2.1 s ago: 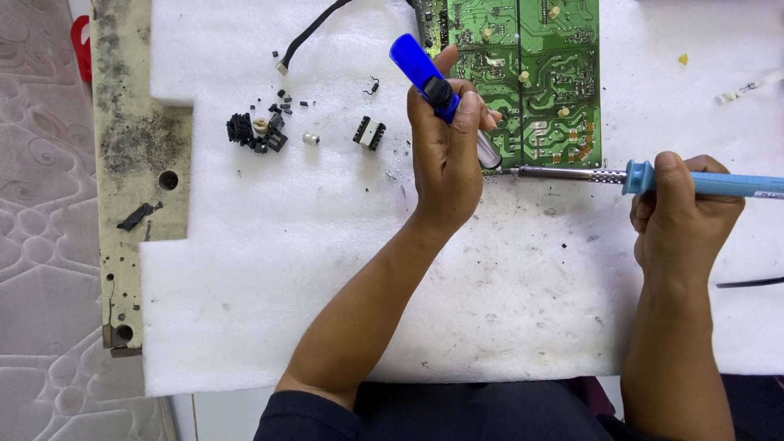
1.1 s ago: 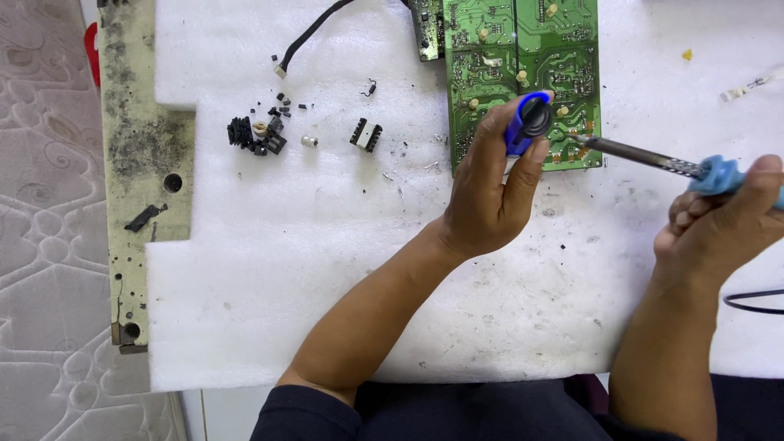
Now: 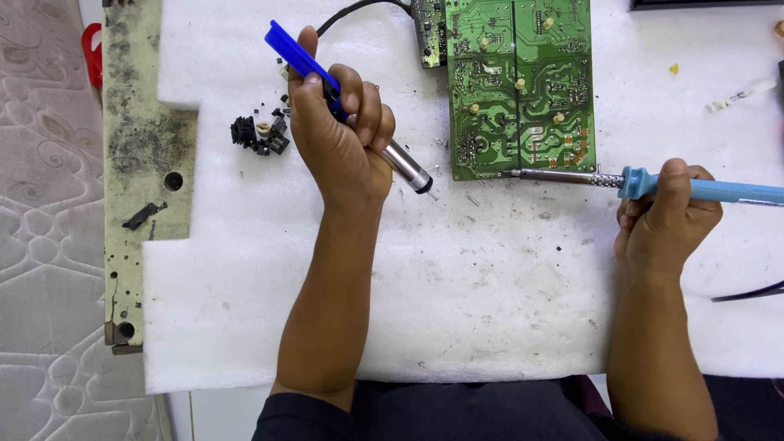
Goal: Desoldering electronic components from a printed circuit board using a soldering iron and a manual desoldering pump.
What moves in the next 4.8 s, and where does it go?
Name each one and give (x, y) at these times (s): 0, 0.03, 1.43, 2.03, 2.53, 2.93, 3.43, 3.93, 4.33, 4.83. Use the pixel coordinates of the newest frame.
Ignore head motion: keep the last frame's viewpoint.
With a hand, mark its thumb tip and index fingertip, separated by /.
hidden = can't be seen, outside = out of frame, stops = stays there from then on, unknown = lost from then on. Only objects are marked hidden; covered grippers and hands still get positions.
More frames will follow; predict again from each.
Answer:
blue and silver desoldering pump: (349, 116) (349, 116) (430, 105) (442, 112) (455, 114) (478, 130) (398, 126) (400, 120) (416, 111) (432, 110)
soldering iron with light blue handle: (647, 184) (647, 184) (640, 182) (637, 177) (663, 183) (674, 183) (646, 181) stops
left hand: (319, 75)/(316, 29) (318, 75)/(316, 31) (443, 95)/(419, 53) (460, 103)/(436, 57) (471, 110)/(458, 64) (506, 131)/(508, 91) (378, 85)/(416, 68) (379, 89)/(402, 58) (411, 96)/(425, 67) (451, 104)/(447, 68)
right hand: (674, 159)/(666, 189) (674, 159)/(667, 189) (650, 159)/(657, 182) (648, 155)/(651, 184) (682, 162)/(686, 188) (700, 158)/(686, 184) (666, 155)/(662, 185) stops

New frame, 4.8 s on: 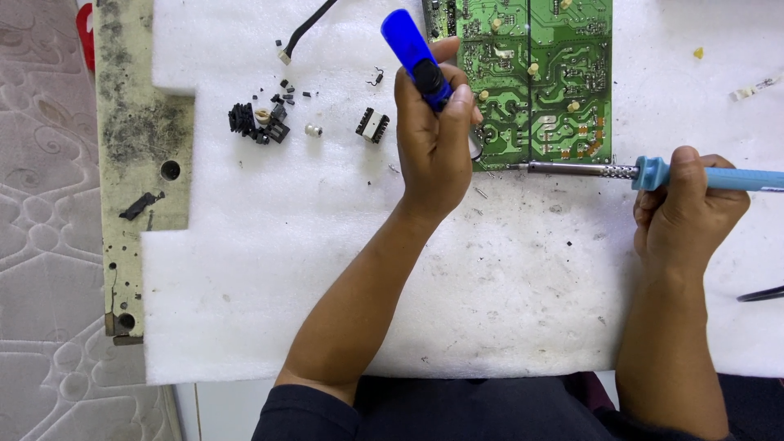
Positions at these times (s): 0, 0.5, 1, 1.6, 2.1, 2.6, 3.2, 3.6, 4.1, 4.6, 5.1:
blue and silver desoldering pump: (440, 98) (444, 93) (449, 99) (458, 104) (470, 105) (470, 108) (367, 103) (383, 96) (406, 87) (442, 95) (442, 94)
soldering iron with light blue handle: (663, 174) (662, 171) (658, 163) (659, 166) (661, 160) (701, 159) (677, 173) (673, 174) (669, 173) (662, 191) (658, 191)
left hand: (460, 92)/(457, 52) (466, 83)/(447, 32) (471, 95)/(457, 44) (480, 100)/(471, 48) (490, 102)/(482, 53) (485, 108)/(507, 86) (340, 66)/(360, 33) (358, 65)/(384, 46) (422, 75)/(414, 45) (465, 88)/(457, 56) (462, 88)/(452, 48)
right hand: (683, 146)/(680, 181) (673, 138)/(687, 179) (674, 127)/(683, 174) (665, 141)/(684, 164) (676, 131)/(682, 166) (740, 132)/(715, 163) (709, 147)/(693, 172) (701, 149)/(680, 164) (702, 145)/(677, 166) (694, 163)/(695, 190) (692, 161)/(690, 190)

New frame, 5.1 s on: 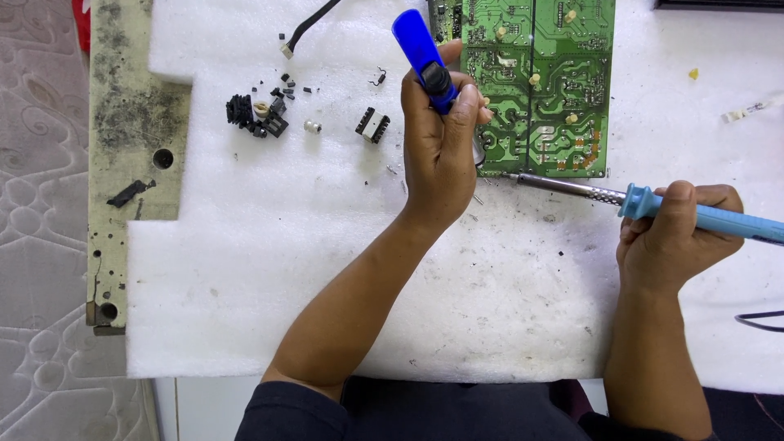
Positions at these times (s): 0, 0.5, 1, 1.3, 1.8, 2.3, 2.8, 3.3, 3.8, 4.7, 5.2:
blue and silver desoldering pump: (446, 98) (445, 100) (443, 97) (446, 97) (445, 98) (443, 97) (452, 109) (464, 115) (399, 130) (390, 90) (420, 92)
soldering iron with light blue handle: (650, 206) (629, 233) (621, 247) (631, 235) (634, 227) (630, 233) (632, 230) (661, 230) (683, 210) (632, 80) (629, 86)
left hand: (466, 93)/(458, 52) (464, 96)/(454, 50) (464, 94)/(449, 48) (468, 95)/(452, 47) (467, 95)/(454, 48) (465, 94)/(451, 48) (473, 106)/(470, 63) (486, 114)/(484, 73) (339, 121)/(427, 150) (375, 62)/(401, 42) (433, 80)/(439, 56)
right hand: (685, 179)/(681, 206) (651, 214)/(667, 242) (643, 231)/(655, 257) (659, 213)/(662, 248) (664, 204)/(659, 241) (661, 213)/(653, 245) (662, 210)/(657, 243) (705, 210)/(681, 241) (730, 192)/(695, 211) (649, 35)/(645, 21) (644, 43)/(634, 29)

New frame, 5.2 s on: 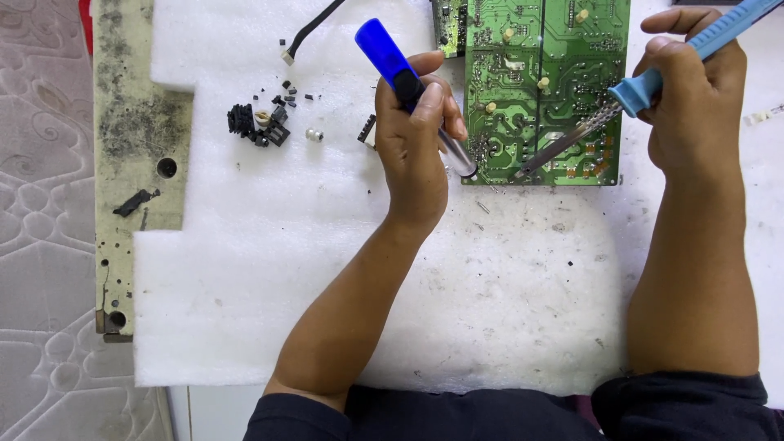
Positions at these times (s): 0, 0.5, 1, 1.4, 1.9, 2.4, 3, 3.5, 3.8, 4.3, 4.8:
blue and silver desoldering pump: (420, 104) (422, 105) (424, 108) (447, 103) (438, 101) (450, 110) (462, 117) (484, 125) (388, 135) (379, 112) (387, 111)
soldering iron with light blue handle: (643, 89) (641, 90) (639, 89) (638, 88) (638, 91) (641, 96) (648, 103) (707, 77) (650, 95) (645, 96) (642, 98)
left hand: (434, 92)/(440, 65) (437, 94)/(438, 67) (444, 101)/(443, 69) (474, 101)/(455, 47) (463, 96)/(444, 42) (474, 110)/(460, 54) (486, 119)/(476, 63) (516, 134)/(512, 97) (317, 101)/(409, 157) (364, 83)/(375, 40) (357, 85)/(403, 71)
right hand: (660, 45)/(649, 29) (656, 45)/(647, 33) (655, 48)/(645, 33) (649, 49)/(636, 32) (648, 53)/(632, 23) (656, 62)/(644, 21) (664, 71)/(651, 17) (733, 34)/(719, 64) (661, 58)/(647, 45) (658, 57)/(640, 45) (654, 58)/(637, 46)

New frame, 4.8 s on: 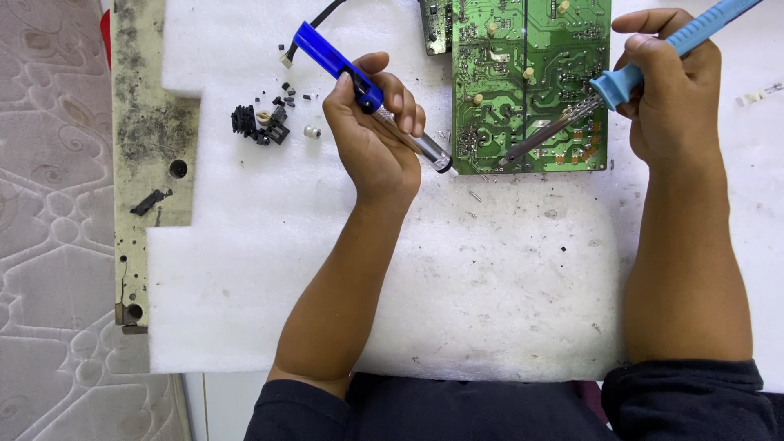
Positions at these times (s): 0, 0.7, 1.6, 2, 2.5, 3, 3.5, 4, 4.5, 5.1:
blue and silver desoldering pump: (375, 103) (402, 100) (417, 103) (420, 92) (420, 99) (426, 102) (433, 104) (443, 109) (457, 127) (366, 104)
soldering iron with light blue handle: (625, 82) (624, 81) (620, 95) (618, 94) (617, 93) (621, 95) (623, 98) (635, 91) (709, 63) (632, 89)
left hand: (346, 79)/(387, 65) (406, 91)/(421, 72) (437, 100)/(439, 75) (440, 86)/(432, 42) (439, 93)/(435, 53) (443, 99)/(444, 59) (450, 103)/(449, 61) (460, 109)/(462, 69) (479, 136)/(494, 106) (350, 81)/(356, 35)
right hand: (633, 42)/(618, 32) (633, 40)/(619, 31) (632, 60)/(618, 37) (624, 54)/(608, 51) (623, 53)/(606, 57) (619, 57)/(603, 59) (618, 62)/(604, 58) (639, 53)/(627, 51) (735, 14)/(723, 26) (632, 45)/(625, 57)

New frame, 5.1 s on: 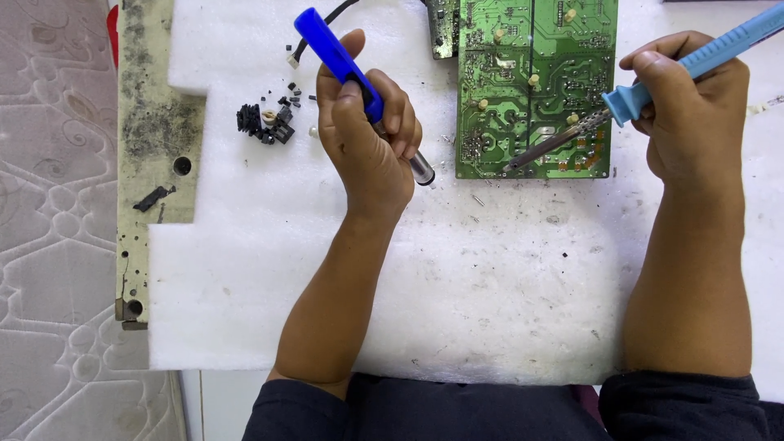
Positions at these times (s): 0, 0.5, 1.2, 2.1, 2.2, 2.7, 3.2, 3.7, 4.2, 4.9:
blue and silver desoldering pump: (372, 108) (366, 107) (404, 102) (427, 105) (433, 103) (433, 105) (437, 108) (447, 114) (453, 121) (365, 109)
soldering iron with light blue handle: (636, 99) (643, 96) (630, 105) (628, 114) (630, 115) (629, 117) (630, 120) (633, 124) (720, 80) (631, 105)
left hand: (358, 85)/(365, 40) (336, 81)/(372, 59) (419, 94)/(424, 73) (449, 106)/(446, 73) (455, 99)/(448, 60) (447, 103)/(449, 58) (450, 108)/(455, 65) (463, 114)/(465, 72) (473, 122)/(485, 95) (348, 82)/(359, 44)
right hand: (637, 56)/(630, 67) (656, 51)/(644, 73) (640, 53)/(636, 82) (621, 78)/(641, 90) (620, 78)/(642, 86) (620, 86)/(644, 91) (618, 90)/(636, 96) (620, 98)/(640, 103) (748, 36)/(721, 63) (635, 63)/(640, 90)

